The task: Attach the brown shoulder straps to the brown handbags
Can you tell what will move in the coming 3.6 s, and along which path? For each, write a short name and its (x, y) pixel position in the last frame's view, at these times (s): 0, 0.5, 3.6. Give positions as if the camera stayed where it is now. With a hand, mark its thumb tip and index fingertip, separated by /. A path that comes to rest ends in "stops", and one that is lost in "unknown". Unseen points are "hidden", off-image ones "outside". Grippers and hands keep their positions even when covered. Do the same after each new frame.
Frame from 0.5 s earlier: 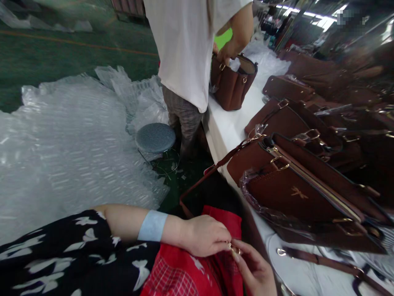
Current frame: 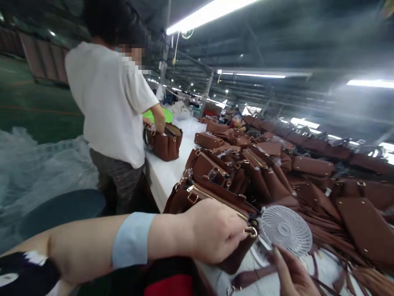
brown handbag: (206, 215) (219, 230) (205, 225)
brown shoulder strap: (169, 206) (181, 243) (131, 259)
left hand: (244, 239)/(236, 238) (268, 228)/(257, 226) unknown
right hand: (272, 251)/(271, 246) (256, 233)/(253, 230) (226, 209)/(228, 210)

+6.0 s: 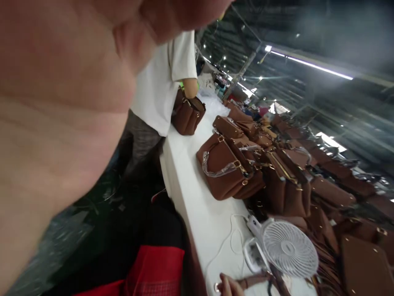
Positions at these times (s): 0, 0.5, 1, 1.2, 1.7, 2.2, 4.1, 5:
brown handbag: (223, 168) (224, 165) (194, 184) (188, 187) (198, 186) (200, 188) (219, 219) (199, 201)
brown shoulder strap: hidden hidden hidden hidden hidden outside (254, 228) (217, 181)

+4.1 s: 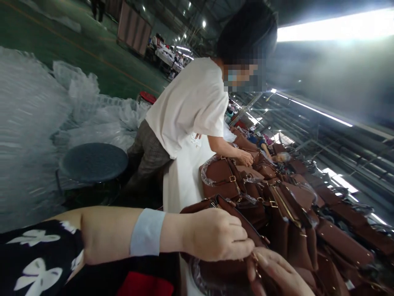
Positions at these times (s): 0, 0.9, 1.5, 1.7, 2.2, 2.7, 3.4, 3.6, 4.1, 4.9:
brown handbag: (222, 263) (199, 237) (201, 238) (201, 236) (216, 253) (224, 255) (227, 252) stops
brown shoulder strap: (256, 280) (219, 216) (216, 215) (216, 212) (226, 206) (254, 239) (251, 251) stops
left hand: (245, 250)/(248, 251) (208, 201)/(202, 205) (205, 201)/(209, 202) (205, 202)/(207, 205) (203, 203)/(203, 205) (215, 227)/(221, 218) outside outside outside (203, 256)/(201, 256)

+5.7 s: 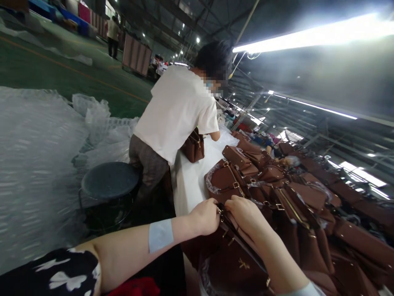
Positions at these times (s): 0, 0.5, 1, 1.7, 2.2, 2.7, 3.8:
brown handbag: (233, 259) (223, 252) (230, 257) (224, 256) (226, 252) (227, 257) (216, 256)
brown shoulder strap: (246, 238) (231, 234) (226, 221) (225, 223) (220, 221) (226, 226) (232, 220)
left hand: (219, 216)/(220, 218) (223, 211)/(219, 214) (219, 197)/(218, 200) (210, 210)/(213, 212) (215, 205)/(209, 209) (226, 206)/(223, 206) (217, 223)/(217, 227)
right hand: (230, 207)/(229, 213) (230, 208)/(228, 209) (222, 205)/(217, 209) (217, 207)/(216, 212) (222, 210)/(221, 210) (226, 212)/(221, 215) (218, 224)/(215, 232)

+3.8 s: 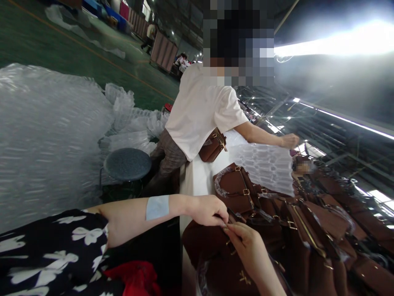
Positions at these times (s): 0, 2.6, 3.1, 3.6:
brown handbag: (219, 259) (239, 262) stops
brown shoulder strap: (235, 226) hidden (173, 282) (185, 294)

